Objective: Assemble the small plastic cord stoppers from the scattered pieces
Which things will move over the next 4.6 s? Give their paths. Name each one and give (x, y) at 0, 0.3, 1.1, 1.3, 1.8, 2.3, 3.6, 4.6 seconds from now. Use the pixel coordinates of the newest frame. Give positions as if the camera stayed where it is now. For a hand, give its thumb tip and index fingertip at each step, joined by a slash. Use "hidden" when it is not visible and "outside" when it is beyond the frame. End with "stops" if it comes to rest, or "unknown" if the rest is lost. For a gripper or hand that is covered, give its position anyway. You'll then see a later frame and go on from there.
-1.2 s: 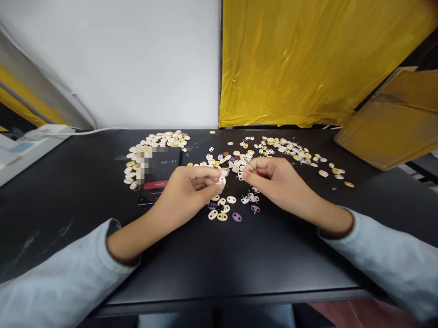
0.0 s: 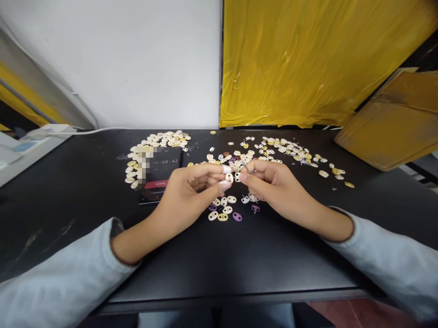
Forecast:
small red-handled screwdriver: (250, 172) (248, 173) (252, 169) (256, 177) (255, 179) (252, 174) (248, 176) (259, 175)
cream oval stopper shell: (229, 178) (231, 179) (227, 178) (224, 177) (226, 185) (230, 180) (227, 183) (217, 196)
small white stopper insert: (238, 178) (237, 179) (242, 175) (240, 180) (239, 182) (237, 179) (237, 182) (244, 192)
left hand: (233, 186)/(230, 176) (233, 188)/(233, 179) (232, 187)/(231, 180) (227, 183)/(225, 179) (225, 187)/(228, 190) (234, 185)/(233, 176) (231, 185)/(229, 184) (217, 180)/(222, 179)
right hand: (237, 174)/(246, 187) (236, 175)/(247, 189) (240, 175)/(252, 187) (241, 179)/(248, 188) (244, 182)/(245, 189) (239, 178)/(245, 189) (237, 179)/(250, 191) (247, 178)/(251, 185)

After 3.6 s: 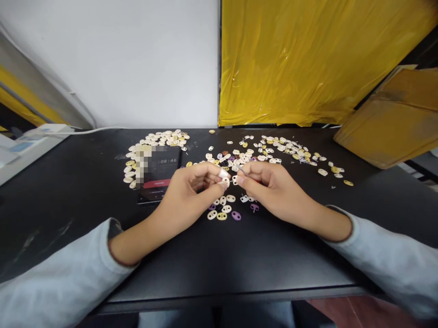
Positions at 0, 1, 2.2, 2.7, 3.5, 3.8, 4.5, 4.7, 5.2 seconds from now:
small red-handled screwdriver: (247, 175) (258, 174) (283, 158) (281, 162) (262, 171) (261, 173) (268, 167) (264, 163) (248, 165)
cream oval stopper shell: (226, 182) (216, 195) (216, 195) (216, 195) hidden hidden hidden hidden hidden
small white stopper insert: (235, 180) (243, 191) stops
small pink stopper insert: hidden hidden (267, 170) (266, 170) (246, 182) (245, 183) (249, 189) stops
left hand: (229, 184)/(228, 183) (216, 180)/(221, 178) (220, 180)/(223, 177) (228, 180)/(226, 176) (232, 183)/(230, 180) (232, 180)/(229, 178) (216, 178)/(226, 178) stops
right hand: (235, 178)/(248, 190) (246, 177)/(250, 184) (270, 167)/(271, 173) (266, 170)/(267, 175) (244, 182)/(239, 181) (243, 181)/(238, 185) (253, 170)/(248, 173) (248, 166)/(244, 169) (238, 171)/(238, 168)

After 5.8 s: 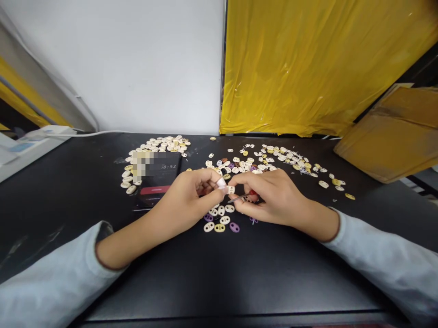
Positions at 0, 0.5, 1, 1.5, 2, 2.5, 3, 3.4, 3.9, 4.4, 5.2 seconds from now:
small red-handled screwdriver: (249, 194) (249, 186) (252, 187) (248, 194) (249, 189) (250, 186) (254, 184) (259, 175) (256, 180) (249, 185) (249, 190)
cream oval cord stopper: (230, 190) (223, 185) (221, 182) (225, 189) (224, 187) (227, 191) (216, 196) hidden hidden hidden hidden
left hand: (228, 189)/(226, 196) (233, 189)/(231, 184) (225, 186)/(227, 182) (230, 193)/(232, 193) (227, 190)/(233, 184) (230, 193)/(229, 185) (215, 198)/(218, 203) (215, 186)/(227, 184) (220, 190)/(228, 192) (229, 184)/(228, 178) (229, 188)/(224, 182)
right hand: (237, 194)/(232, 188) (237, 192)/(236, 181) (243, 188)/(244, 192) (241, 195)/(241, 199) (237, 193)/(235, 190) (236, 189)/(237, 196) (244, 190)/(249, 199) (247, 176)/(250, 184) (243, 181)/(243, 187) (243, 185)/(244, 192) (242, 192)/(240, 196)

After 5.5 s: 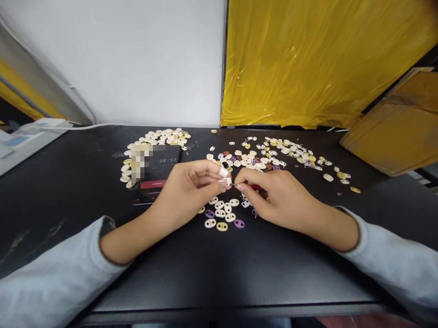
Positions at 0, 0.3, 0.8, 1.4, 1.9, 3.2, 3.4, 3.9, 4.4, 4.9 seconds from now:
small red-handled screwdriver: (252, 187) (250, 186) (251, 186) (255, 182) (259, 178) (249, 185) (251, 183) (264, 168) (257, 169) (255, 174)
cream oval cord stopper: (227, 182) (228, 176) (228, 178) (229, 175) (233, 181) (231, 176) (232, 174) (225, 182) hidden hidden
cream oval cord stopper: hidden hidden hidden hidden hidden hidden hidden hidden (246, 168) (237, 180)
left hand: (233, 187)/(230, 181) (235, 181)/(228, 172) (236, 183)/(231, 173) (239, 179)/(232, 168) (240, 185)/(238, 178) (235, 182)/(228, 176) (236, 181)/(229, 173) (225, 185)/(230, 188) (222, 186)/(230, 183) (237, 186)/(238, 177)
right hand: (242, 188)/(240, 193) (239, 184)/(239, 191) (241, 185)/(241, 192) (241, 179)/(244, 189) (240, 182)/(242, 185) (243, 186)/(245, 191) (245, 183)/(249, 189) (253, 169)/(250, 168) (249, 170)/(249, 171) (239, 177)/(253, 195)

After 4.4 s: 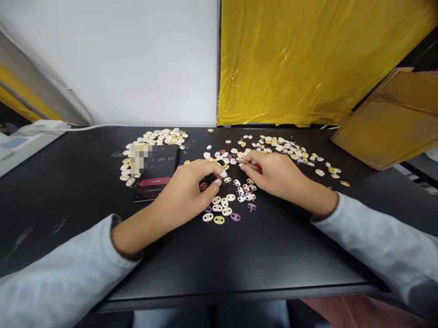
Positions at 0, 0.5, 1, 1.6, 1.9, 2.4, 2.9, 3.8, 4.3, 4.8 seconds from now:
small red-handled screwdriver: (253, 165) (250, 169) (239, 176) (236, 176) (236, 177) (236, 180) (241, 176) (252, 163) (247, 163) (253, 164)
cream oval cord stopper: (242, 165) (232, 175) (224, 172) (221, 169) (221, 173) (225, 174) (228, 169) (220, 186) hidden hidden
left hand: (219, 181)/(227, 179) (233, 180)/(233, 173) (230, 177)/(233, 175) (228, 170)/(224, 168) (230, 174)/(225, 172) (231, 177)/(226, 177) (231, 174)/(225, 173) (215, 187)/(224, 185) (225, 195)/(231, 193) (229, 181)/(231, 172)
right hand: (245, 167)/(246, 168) (235, 172)/(248, 189) (238, 173)/(239, 187) (240, 177)/(240, 185) (240, 178)/(237, 183) (238, 180)/(236, 186) (241, 176)/(234, 173) (245, 165)/(235, 159) (238, 167)/(240, 165) (238, 173)/(235, 170)

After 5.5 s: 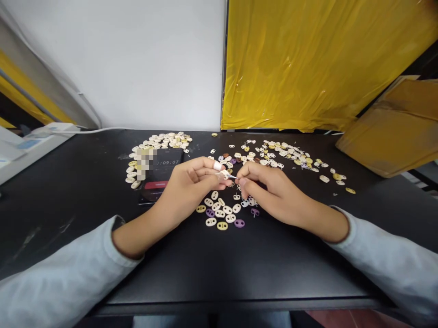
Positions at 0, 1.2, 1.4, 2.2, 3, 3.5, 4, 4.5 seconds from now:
small red-handled screwdriver: (240, 179) (246, 180) (250, 180) (265, 166) (263, 177) (257, 180) (240, 180) (244, 187)
cream oval cord stopper: (224, 174) (228, 176) (230, 180) (222, 196) hidden hidden hidden hidden
cream oval cord stopper: hidden hidden hidden (249, 168) (241, 180) (232, 182) (224, 174) (225, 173)
left hand: (230, 176)/(227, 172) (232, 180)/(234, 174) (232, 183)/(232, 173) (220, 198)/(225, 202) (235, 192)/(237, 181) (236, 186)/(236, 184) (231, 177)/(229, 172) (233, 176)/(229, 173)
right hand: (242, 183)/(241, 188) (239, 183)/(237, 183) (237, 181)/(233, 180) (253, 172)/(255, 177) (242, 181)/(248, 184) (241, 183)/(239, 183) (241, 183)/(241, 190) (240, 190)/(239, 196)

